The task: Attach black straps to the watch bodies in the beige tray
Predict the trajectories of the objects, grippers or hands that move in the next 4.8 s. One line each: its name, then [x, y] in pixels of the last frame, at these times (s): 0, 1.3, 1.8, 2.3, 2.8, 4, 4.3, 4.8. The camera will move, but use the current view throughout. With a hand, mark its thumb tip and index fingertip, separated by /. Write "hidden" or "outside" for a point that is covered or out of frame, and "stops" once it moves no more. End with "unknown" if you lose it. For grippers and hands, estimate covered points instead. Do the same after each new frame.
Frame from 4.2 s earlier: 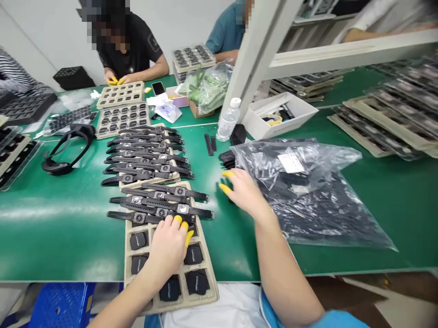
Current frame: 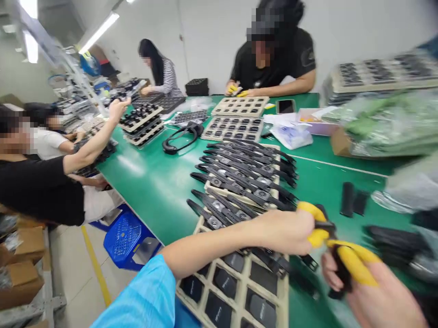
black watch body: [323, 226] [322, 235] [319, 237] [310, 236] [309, 245] [268, 190] [267, 190] [302, 224]
black perforated strap: [337, 264] [348, 271] [350, 279] [348, 277] [334, 274] [294, 222] [295, 223] [281, 227]
left hand: [320, 242]/[308, 235] [313, 236]/[335, 235] [313, 238]/[328, 235] [304, 237]/[322, 236] [306, 251]/[306, 242] [294, 191]/[266, 187] [294, 192]/[266, 189] [313, 234]/[318, 224]
right hand: [336, 248]/[329, 252] [338, 244]/[328, 252] [337, 245]/[331, 251] [336, 243]/[330, 257] [324, 246]/[329, 274] [318, 249]/[306, 263] [327, 250]/[310, 264] [334, 251]/[326, 259]

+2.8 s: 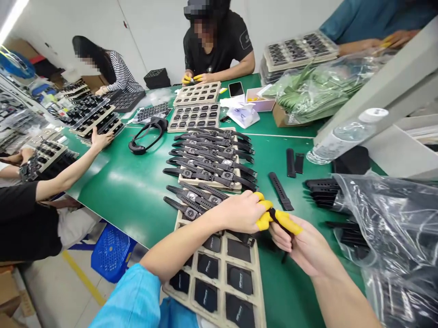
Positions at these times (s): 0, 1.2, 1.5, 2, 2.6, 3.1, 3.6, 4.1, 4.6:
black watch body: [268, 213] [228, 175] [227, 175] [260, 197] [270, 215] [269, 212] [274, 210] [271, 212] [270, 211]
black perforated strap: [286, 233] [252, 198] [253, 199] [246, 204] hidden hidden hidden hidden hidden
black buckle strap: hidden hidden hidden [293, 229] [285, 233] [287, 231] [289, 228] [284, 227] [284, 225]
left hand: [267, 219]/[266, 211] [245, 172]/[227, 172] [246, 173]/[227, 173] [268, 203]/[271, 193] [262, 213]/[284, 209] [260, 211]/[284, 206] [271, 215]/[284, 207] [263, 219]/[269, 214] [265, 216]/[277, 212]
right hand: [276, 213]/[284, 234] [271, 217]/[267, 229] [277, 216]/[270, 230] [282, 215]/[280, 221] [274, 218]/[278, 237] [277, 212]/[276, 223] [282, 210]/[282, 223] [275, 210]/[277, 223] [279, 211]/[283, 224]

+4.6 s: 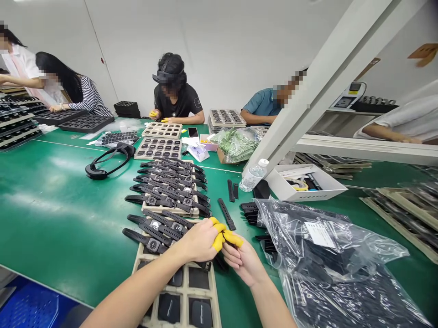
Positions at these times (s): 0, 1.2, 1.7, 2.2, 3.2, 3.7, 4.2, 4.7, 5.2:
black watch body: [221, 233] [214, 221] [217, 225] [219, 228] [202, 258] [199, 273] stops
black perforated strap: hidden hidden hidden hidden [181, 247] [182, 261] [181, 262] [181, 261] [182, 258]
black buckle strap: [231, 244] [231, 232] [234, 243] [238, 242] [224, 269] [223, 287] [224, 289] stops
left hand: [218, 238]/[226, 233] [220, 224]/[222, 216] [222, 230]/[226, 222] [225, 233]/[229, 224] [170, 244]/[175, 247] [178, 255]/[178, 258] [179, 259]/[176, 257] [177, 257]/[173, 253] [169, 279]/[171, 280]
right hand: [227, 232]/[231, 244] [236, 187]/[246, 195] [224, 176]/[227, 174] [223, 175]/[225, 173] [229, 276]/[229, 287] [225, 290]/[225, 292] [226, 296]/[223, 290] [231, 286]/[230, 285] [233, 222]/[235, 223]

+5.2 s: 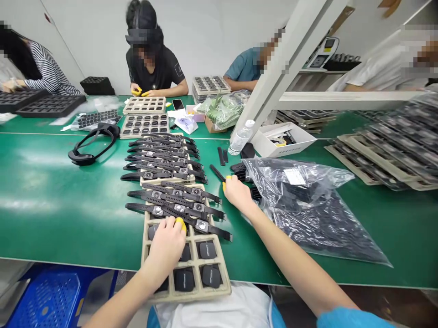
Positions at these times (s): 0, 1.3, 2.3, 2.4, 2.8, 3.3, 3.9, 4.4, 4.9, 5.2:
black watch body: [183, 252] [214, 187] [218, 185] [219, 184] [217, 188] [216, 185] [213, 187] [215, 188] [216, 189] [214, 191]
black perforated strap: [218, 173] [228, 198] [233, 191] [232, 191] [233, 195] [230, 195] [227, 195] [227, 196] [227, 198] [225, 200]
left hand: [178, 236]/[179, 237] [207, 190]/[220, 183] [214, 189]/[223, 179] [216, 190]/[223, 179] [214, 191]/[218, 187] [214, 187]/[218, 182] [212, 189]/[217, 188] [212, 190]/[218, 186] [213, 191]/[219, 189] [212, 195]/[216, 191]
right hand: [225, 183]/[227, 183] [218, 189]/[217, 195] [228, 181]/[226, 184] [227, 181]/[226, 184] [226, 181]/[225, 184] [224, 181]/[222, 184] [221, 183]/[220, 186] [221, 183]/[221, 187] [222, 185]/[221, 187] [218, 186]/[219, 190]

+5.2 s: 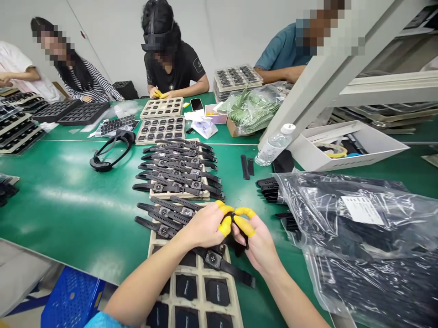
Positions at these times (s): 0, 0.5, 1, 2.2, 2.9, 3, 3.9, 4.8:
black watch body: [230, 216] [232, 215] [231, 216] [231, 204] [191, 184] [180, 181] [235, 215] [235, 225]
black perforated strap: [242, 235] [246, 235] [244, 234] [246, 236] [213, 205] [204, 199] hidden hidden
black buckle strap: hidden hidden hidden hidden hidden [242, 218] [252, 236] [244, 242]
left hand: [226, 221]/[233, 216] [227, 220]/[235, 216] [226, 217]/[234, 216] [235, 212]/[232, 205] [195, 180]/[183, 179] [191, 178]/[181, 176] [223, 218]/[241, 208] [229, 224]/[237, 218]
right hand: [233, 214]/[236, 215] [238, 213]/[239, 214] [237, 214]/[237, 213] [240, 212]/[235, 226] [232, 218]/[233, 226] [236, 216]/[238, 221] [237, 220]/[238, 223] [234, 222]/[240, 229]

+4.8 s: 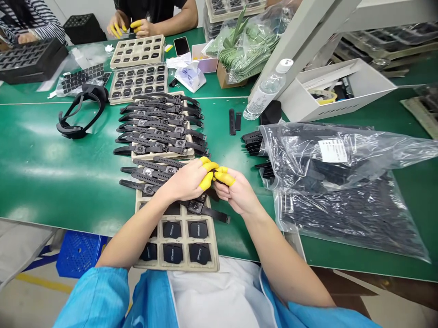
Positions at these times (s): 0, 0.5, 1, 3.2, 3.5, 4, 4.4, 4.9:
black watch body: [213, 173] [201, 166] [172, 209] hidden [167, 209] [167, 209] [167, 209] hidden
black buckle strap: [220, 185] [219, 172] [191, 213] hidden [189, 216] stops
black watch body: [148, 208] [148, 208] [148, 208] hidden hidden [176, 175] [183, 158] [200, 170]
bunch of black straps: [253, 143] [253, 143] [253, 143] [259, 140] [254, 157] [245, 173] [246, 170] [246, 170]
black buckle strap: hidden hidden hidden [246, 139] [224, 152] stops
black perforated strap: hidden hidden hidden hidden hidden hidden [233, 171] [216, 191]
left hand: [209, 176]/[217, 170] [187, 163]/[198, 146] [147, 200]/[152, 203] [178, 203]/[175, 220] [163, 187]/[162, 195] [174, 177]/[167, 182] [186, 165]/[183, 160] [199, 175]/[207, 167]
right hand: [213, 171]/[219, 178] [211, 174]/[211, 174] [195, 215]/[195, 215] [250, 140]/[247, 137] [239, 167]/[225, 163] [228, 160]/[232, 151] [225, 153]/[234, 149] [211, 172]/[209, 180]

